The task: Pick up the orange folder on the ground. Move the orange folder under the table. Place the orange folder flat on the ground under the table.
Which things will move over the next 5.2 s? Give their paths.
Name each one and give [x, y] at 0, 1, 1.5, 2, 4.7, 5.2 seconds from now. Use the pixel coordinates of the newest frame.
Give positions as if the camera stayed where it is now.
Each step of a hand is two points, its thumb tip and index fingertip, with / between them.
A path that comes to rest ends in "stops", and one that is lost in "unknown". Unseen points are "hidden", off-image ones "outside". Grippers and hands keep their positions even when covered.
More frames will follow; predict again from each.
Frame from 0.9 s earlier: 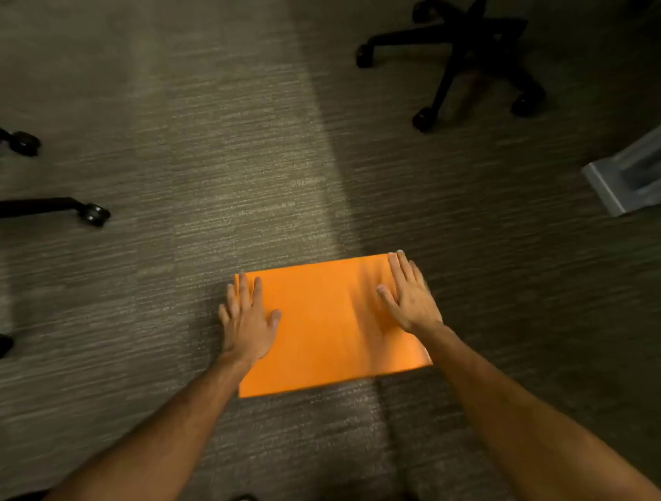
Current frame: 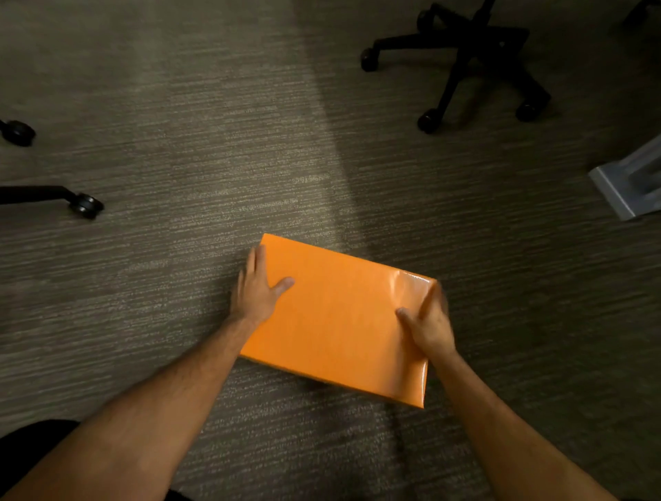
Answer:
orange box-like folder: [336, 318] [347, 338] [346, 337] [415, 283] outside outside
left hand: [291, 283]/[255, 255] [306, 332]/[285, 325] [308, 331]/[294, 336] [336, 290]/[314, 284] [646, 250]/[660, 222] outside
right hand: [398, 312]/[429, 282] [383, 355]/[402, 356] [380, 350]/[394, 332] [490, 333]/[494, 316] outside outside

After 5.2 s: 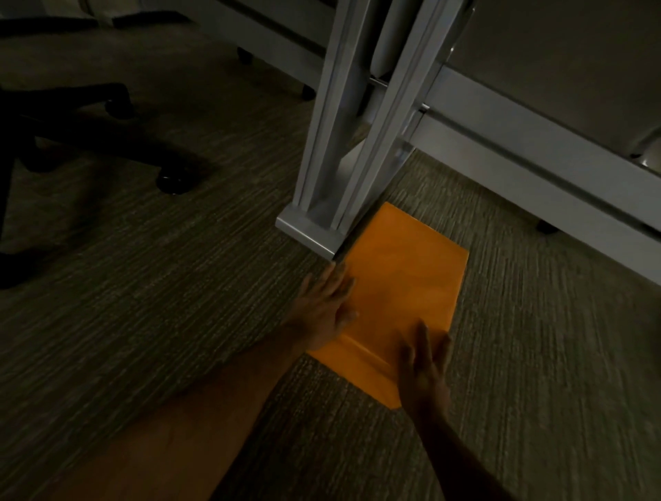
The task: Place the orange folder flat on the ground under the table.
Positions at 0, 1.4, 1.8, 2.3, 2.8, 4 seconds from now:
orange box-like folder: [396, 300] [396, 298] [391, 296] [387, 291] [383, 279] [384, 282]
left hand: [357, 313]/[357, 276] [362, 319]/[322, 281] [344, 305]/[330, 300] [338, 299]/[331, 299] [336, 279]/[328, 280] [340, 290]/[341, 269]
right hand: [406, 347]/[423, 325] [421, 345]/[438, 337] [419, 334]/[441, 324] [412, 325]/[414, 331] [410, 310]/[414, 317] [392, 313]/[402, 301]

